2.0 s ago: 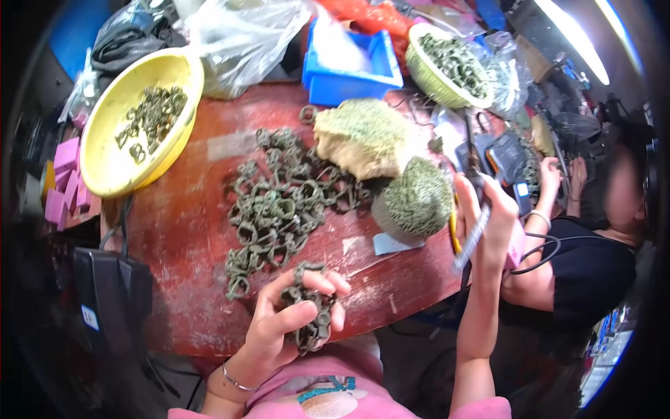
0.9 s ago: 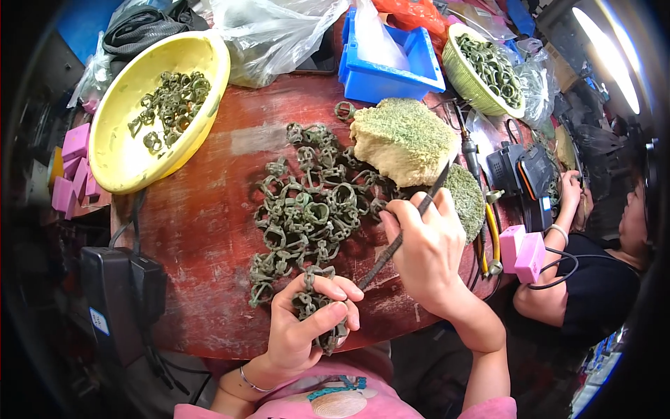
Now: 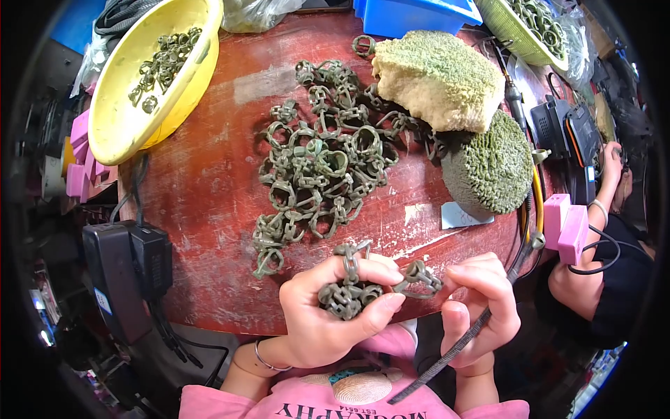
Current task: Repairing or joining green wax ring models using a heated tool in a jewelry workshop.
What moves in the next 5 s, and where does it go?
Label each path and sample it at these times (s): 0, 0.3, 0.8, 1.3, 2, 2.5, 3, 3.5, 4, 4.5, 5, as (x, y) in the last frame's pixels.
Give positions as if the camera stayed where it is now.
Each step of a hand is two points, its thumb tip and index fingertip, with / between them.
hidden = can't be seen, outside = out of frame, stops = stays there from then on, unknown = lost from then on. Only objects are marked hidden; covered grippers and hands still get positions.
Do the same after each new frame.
scalpel with wrapped handle: (471, 333) (458, 323) (460, 328) (474, 326) (475, 330) (477, 329) (479, 331) (485, 324) (478, 326) (484, 327) (484, 327)
bunch of green wax rings: (348, 299) (350, 311) (359, 314) (369, 351) (386, 369) (365, 341) (373, 302) (376, 298) (380, 352) (387, 360) (387, 322)
green wax ring: (418, 280) (422, 284) (426, 293) (437, 295) (436, 301) (437, 301) (432, 307) (446, 300) (441, 308) stops
green wax chain-link ring: (351, 259) (351, 270) (362, 271) (372, 315) (380, 346) (369, 298) (383, 262) (392, 260) (388, 311) (385, 327) (394, 278)
left hand: (393, 296)/(388, 277) (393, 300)/(391, 282) (409, 310)/(401, 288) (412, 324)/(419, 318) (411, 346)/(430, 330) (407, 322)/(422, 307) (409, 306)/(409, 291) (421, 304)/(422, 287) (417, 328)/(431, 323) (429, 342)/(432, 329) (433, 340)/(432, 285)
right hand: (425, 304)/(452, 272) (406, 308)/(424, 286) (407, 320)/(424, 295) (426, 317)/(441, 293) (425, 321)/(440, 298) (426, 322)/(443, 301) (423, 331)/(446, 307) (469, 313)/(462, 297) (427, 332)/(442, 302) (434, 329)/(450, 307) (436, 331)/(451, 309)

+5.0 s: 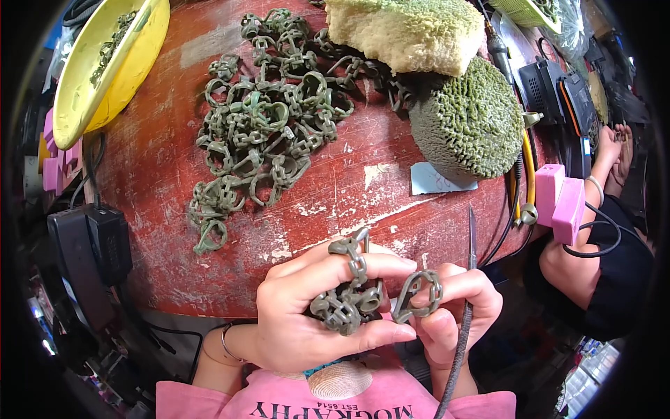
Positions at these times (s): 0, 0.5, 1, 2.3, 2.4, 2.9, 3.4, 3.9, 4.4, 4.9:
scalpel with wrapped handle: (466, 318) (460, 320) (475, 317) (492, 330) (486, 329) (477, 327) (471, 323) (466, 320) (466, 333) (471, 325)
bunch of green wax rings: (344, 308) (340, 310) (351, 326) (338, 322) (341, 314) (346, 312) (340, 323) (345, 329) (339, 312) (344, 318)
green wax ring: (418, 295) (417, 292) (432, 299) (412, 321) (408, 315) (410, 316) (410, 320) (416, 314) (404, 313) (427, 309)
green wax chain-link ring: (352, 255) (346, 258) (361, 265) (345, 264) (347, 257) (353, 258) (338, 263) (341, 267) (352, 256) (345, 259)
left hand: (402, 331)/(399, 265) (390, 310)/(389, 277) (404, 322)/(419, 261) (399, 345)/(411, 278) (402, 342)/(409, 272) (398, 346)/(411, 278) (406, 350)/(399, 286) (412, 334)/(409, 277) (408, 359)/(377, 282) (401, 317)/(407, 261)
right hand: (406, 320)/(425, 294) (402, 313)/(416, 291) (440, 314)/(441, 298) (462, 342)/(460, 316) (443, 337)/(450, 310) (405, 328)/(441, 300) (399, 323)/(435, 297) (395, 318)/(429, 293) (386, 334)/(431, 306) (402, 334)/(429, 305)

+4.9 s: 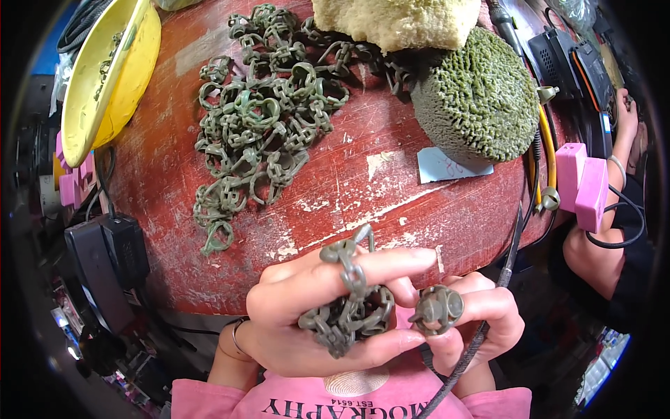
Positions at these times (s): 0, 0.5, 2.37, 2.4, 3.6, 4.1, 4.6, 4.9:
soldering iron: (500, 17) (500, 17) (497, 253) (490, 266) (430, 285) (431, 285) (440, 286) (437, 287)
scalpel with wrapped handle: (484, 328) (480, 335) (505, 298) (504, 301) (470, 307) stops
bunch of green wax rings: (347, 318) (330, 332) (296, 263) (298, 260) (287, 249) stops
green wax ring: (437, 310) (428, 319) (369, 254) (371, 251) (357, 234) stops
green wax chain-link ring: (348, 257) (349, 272) (301, 214) (301, 210) (285, 195) stops
left hand: (409, 318)/(413, 258) (410, 333)/(400, 298) (352, 262)/(337, 240) (355, 265)/(339, 242) (340, 246)/(324, 221) stops
right hand: (410, 335)/(438, 306) (408, 331)/(440, 308) (455, 279)/(494, 252) (446, 299)/(490, 265) (404, 317)/(449, 289) (405, 316)/(450, 289) (406, 318)/(456, 292) (407, 316)/(456, 294)

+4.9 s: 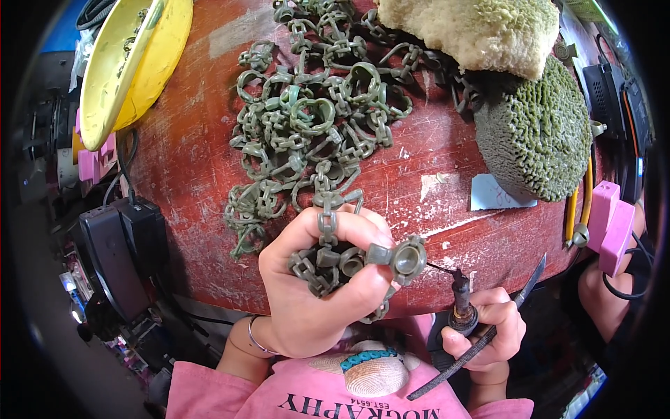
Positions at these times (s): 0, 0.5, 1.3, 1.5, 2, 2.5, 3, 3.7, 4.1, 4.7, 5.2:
soldering iron: (462, 311) (460, 311) (460, 312) (467, 314) (472, 309) (481, 311) (503, 356) (511, 312) (376, 230) (461, 239) (490, 279)
scalpel with wrapped handle: (488, 335) (487, 334) (487, 335) (489, 335) (490, 332) (492, 340) (479, 376) (490, 355) (394, 330) (457, 312) (483, 335)
bunch of green wax rings: (323, 267) (326, 268) (320, 267) (319, 267) (324, 264) (330, 274) (349, 303) (336, 285) (254, 286) (228, 279) (131, 59)
green wax ring: (403, 260) (406, 261) (400, 259) (397, 259) (399, 251) (405, 267) (421, 329) (393, 315) (260, 306) hidden hidden
green wax ring: hidden hidden hidden hidden hidden hidden hidden hidden hidden (384, 251) (415, 288)
green wax ring: hidden hidden hidden hidden hidden hidden hidden hidden hidden (358, 227) (382, 234)
green wax chain-link ring: (329, 210) (332, 211) (327, 209) (324, 209) (326, 210) (340, 224) (383, 274) (335, 259) (201, 243) (136, 237) (94, 60)
right hand: (427, 332)/(477, 318) (426, 330)/(475, 315) (426, 331)/(473, 313) (429, 333)/(475, 313) (432, 331)/(476, 310) (432, 337)/(468, 307) (416, 341)/(437, 319) (438, 323)/(437, 310) (328, 258)/(328, 210) (396, 262)/(402, 230) (429, 297)/(430, 274)

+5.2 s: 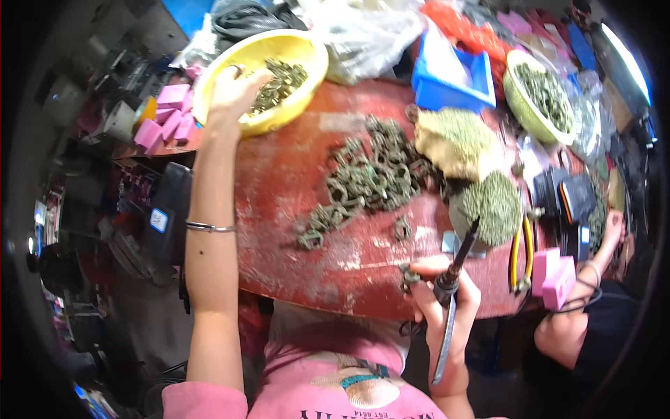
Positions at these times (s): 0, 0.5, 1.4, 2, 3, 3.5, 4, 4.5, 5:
soldering iron: (451, 274) (467, 290) (452, 291) (459, 301) (475, 309) (471, 324) stops
scalpel with wrapped handle: (450, 314) (460, 319) (449, 318) (448, 324) (461, 330) (459, 338) stops
bunch of green wax rings: (259, 92) (273, 92) stops
green wax ring: (409, 279) (420, 299) (417, 305) (417, 307) (423, 309) (423, 314) (426, 303) stops
green wax chain-link ring: (237, 71) (332, 184) (382, 269) (385, 272) (393, 280) (387, 292) (382, 301) (386, 305) (388, 280)
left hand: (267, 71)/(246, 70) (360, 208)/(357, 214) (403, 304)/(410, 283) (410, 325)/(408, 300) (412, 327)/(421, 286) (405, 322)/(433, 289) (405, 318)/(419, 303) (408, 318)/(423, 305) (415, 319)/(420, 280)
right hand: (417, 285)/(418, 270) (419, 304)/(424, 287) (412, 312)/(413, 291) (409, 305)/(423, 287) (425, 311)/(443, 296) (417, 328)/(431, 313) (410, 327)/(431, 311) (413, 323)/(432, 311) (420, 323)/(434, 311)

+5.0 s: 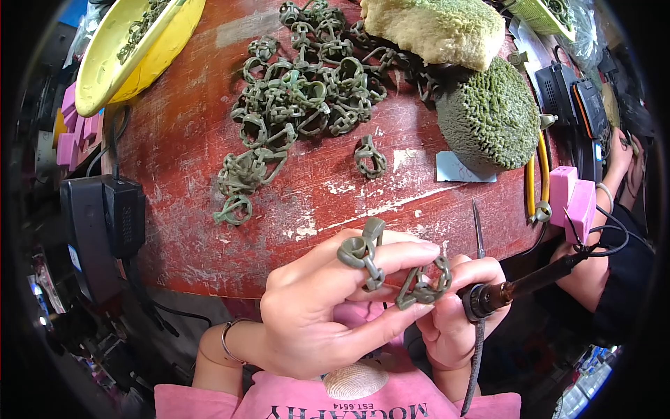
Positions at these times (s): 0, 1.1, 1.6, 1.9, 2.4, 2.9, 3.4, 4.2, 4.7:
soldering iron: (498, 294) (495, 286) (489, 299) (497, 296) (519, 286) (507, 276) (496, 271) (498, 271) (505, 227)
scalpel with wrapped handle: (481, 323) (481, 310) (481, 319) (486, 317) (501, 316) (492, 306) (484, 303) (485, 302) (498, 284)
green wax ring: (425, 283) (410, 269) (430, 280) (433, 290) (432, 289) (411, 276) (407, 284) (426, 285) (392, 242)
green wax chain-link ring: (362, 252) (369, 223) (377, 235) (372, 254) (360, 257) (356, 229) (354, 242) (349, 245) (332, 212)
left hand: (418, 306)/(416, 247) (415, 282)/(399, 235) (444, 305)/(418, 249) (428, 319)/(423, 263) (423, 308)/(420, 244) (402, 301)/(405, 250) (398, 278)/(395, 262) (405, 290)/(406, 259) (378, 245)/(367, 231)
right hand: (425, 303)/(443, 281) (432, 295)/(442, 267) (416, 309)/(435, 273) (426, 307)/(444, 285) (481, 307)/(461, 295) (442, 288)/(448, 282) (424, 286)/(429, 265) (426, 289)/(434, 265) (482, 245)/(494, 235)

